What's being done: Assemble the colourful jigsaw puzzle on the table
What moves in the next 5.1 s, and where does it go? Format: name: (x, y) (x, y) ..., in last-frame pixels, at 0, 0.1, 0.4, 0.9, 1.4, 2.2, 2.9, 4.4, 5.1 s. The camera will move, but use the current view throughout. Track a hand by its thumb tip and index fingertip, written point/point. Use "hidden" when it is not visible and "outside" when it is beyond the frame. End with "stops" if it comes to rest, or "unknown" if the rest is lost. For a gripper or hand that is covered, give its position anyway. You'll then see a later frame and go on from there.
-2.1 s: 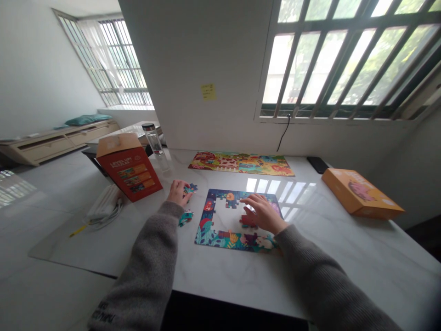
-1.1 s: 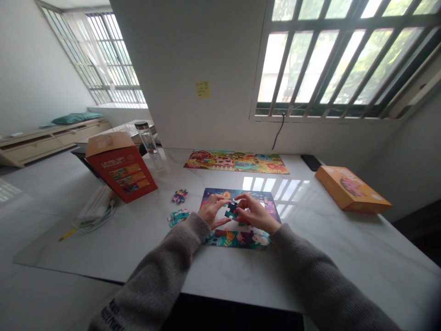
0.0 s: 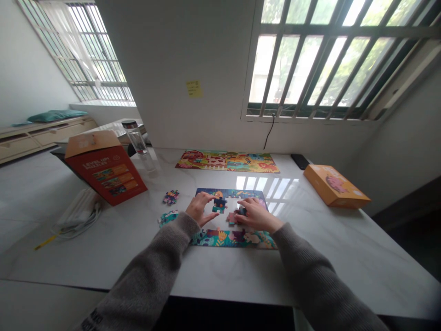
navy and teal puzzle piece: (220, 205) (220, 205) (220, 208) (221, 208) (223, 209) (227, 211) (235, 212) (242, 204) (242, 203)
bunch of colourful puzzle pieces: (236, 216) (237, 215) (236, 216) (259, 195) (270, 199) (290, 205) stops
left hand: (217, 212)/(216, 199) (217, 212)/(216, 200) (218, 213)/(217, 200) (219, 215)/(218, 202) (223, 218)/(218, 205) (228, 223)/(222, 208) (228, 222)/(225, 206) (234, 211)/(239, 206) (238, 206)/(242, 199)
right hand: (235, 218)/(236, 206) (238, 218)/(239, 207) (238, 223)/(240, 211) (255, 200)/(261, 195) unknown

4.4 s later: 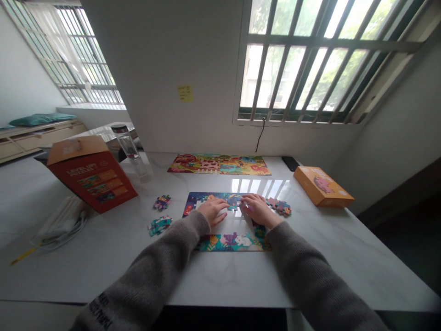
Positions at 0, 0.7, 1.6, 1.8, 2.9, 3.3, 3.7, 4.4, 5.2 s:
bunch of colourful puzzle pieces: (279, 207) (279, 207) (280, 204) (279, 204) (280, 207) (261, 213) stops
pink and purple puzzle piece: (161, 202) (161, 202) (161, 202) (161, 202) (161, 202) (161, 202) (162, 203) (162, 201) (206, 210)
left hand: (226, 214)/(231, 209) (230, 209)/(234, 203) (222, 215)/(224, 212) (222, 215)/(224, 212) (205, 205)/(208, 201) (161, 198)/(160, 193) (167, 206)/(163, 195) (164, 206)/(162, 200) (201, 217)/(199, 207)
right hand: (243, 206)/(240, 203) (248, 205)/(243, 198) (279, 210)/(279, 200) (280, 208)/(278, 199) (280, 206)/(277, 201) (272, 206)/(269, 200) (265, 205)/(260, 198) (264, 205)/(259, 197) (244, 211)/(238, 206)

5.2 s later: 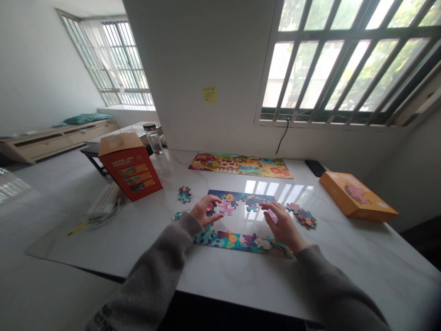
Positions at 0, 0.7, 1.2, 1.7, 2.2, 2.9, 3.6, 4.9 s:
pink and purple puzzle piece: (227, 208) (234, 215) (233, 219) (268, 203) (262, 208) stops
left hand: (221, 214)/(220, 204) (233, 225)/(231, 207) (231, 226)/(231, 211) (227, 219)/(231, 213) (229, 217)/(235, 214) (261, 217)/(264, 210) (258, 222)/(261, 213) (186, 201)/(184, 200)
right hand: (266, 212)/(260, 207) (238, 216)/(240, 211) (240, 226)/(235, 216) (271, 207)/(268, 201) (267, 209)/(263, 206) stops

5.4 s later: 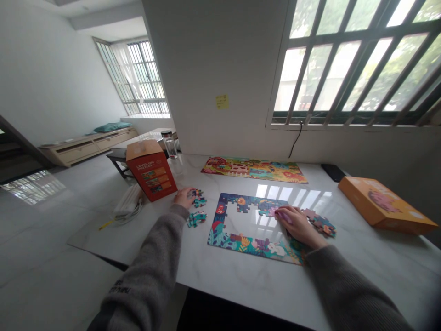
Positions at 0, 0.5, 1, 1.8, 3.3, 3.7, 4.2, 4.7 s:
dark blue and orange puzzle piece: (196, 194) (193, 193) (201, 191) (247, 218) (259, 209) (256, 207) stops
left hand: (193, 196)/(195, 191) (193, 197)/(194, 193) (196, 192)/(198, 189) (240, 213)/(242, 211) (231, 214)/(237, 216) (237, 220)/(243, 220) (245, 221)/(251, 210) (250, 220)/(255, 208)
right hand: (279, 215)/(276, 214) (279, 216)/(276, 214) (280, 215)/(276, 213) (255, 226)/(251, 218) (266, 213)/(261, 207) (267, 216)/(262, 212) (264, 218)/(260, 208) (263, 217)/(260, 209)

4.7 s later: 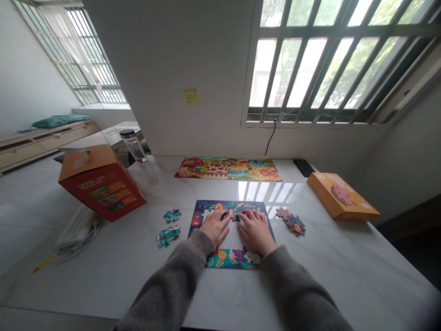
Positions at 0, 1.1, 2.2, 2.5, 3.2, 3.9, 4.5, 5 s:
teal leaf-patterned puzzle piece: (172, 215) (172, 215) (172, 215) (172, 216) (173, 213) (228, 225) stops
left hand: (227, 228)/(232, 215) (228, 232)/(232, 218) (181, 216)/(185, 211) (170, 221)/(173, 214) (171, 219)/(174, 212) (221, 233)/(226, 221) (226, 234)/(225, 217) (223, 232)/(224, 217)
right hand: (240, 225)/(237, 215) (237, 225)/(234, 212) (239, 227)/(236, 217) (239, 227)/(236, 217) (240, 227)/(236, 217) (239, 219)/(236, 206) (232, 226)/(229, 217) (259, 208)/(255, 204)

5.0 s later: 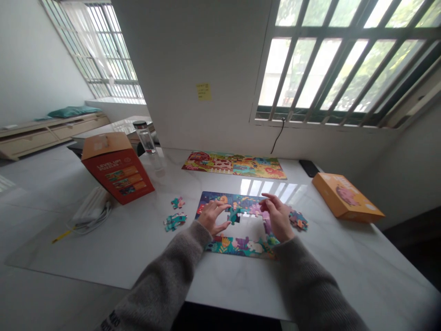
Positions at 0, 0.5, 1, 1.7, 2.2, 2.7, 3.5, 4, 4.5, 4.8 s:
teal leaf-patterned puzzle piece: (234, 215) (238, 217) (236, 220) (236, 224) (236, 224) (229, 223) (232, 224) stops
left hand: (228, 221)/(230, 207) (231, 223)/(233, 209) (231, 227)/(230, 216) (229, 231)/(229, 219) (228, 230)/(231, 218) (223, 228)/(224, 218) (224, 225)/(223, 220) (226, 222)/(230, 218) (223, 219)/(224, 219) (225, 221)/(227, 220)
right hand: (265, 200)/(261, 196) (239, 218)/(235, 206) (236, 222)/(238, 214) (270, 209)/(266, 206) (273, 213)/(266, 209) (267, 215)/(261, 213) (243, 224)/(238, 220) (236, 227)/(241, 224) (241, 229)/(236, 219) (238, 230)/(235, 219)

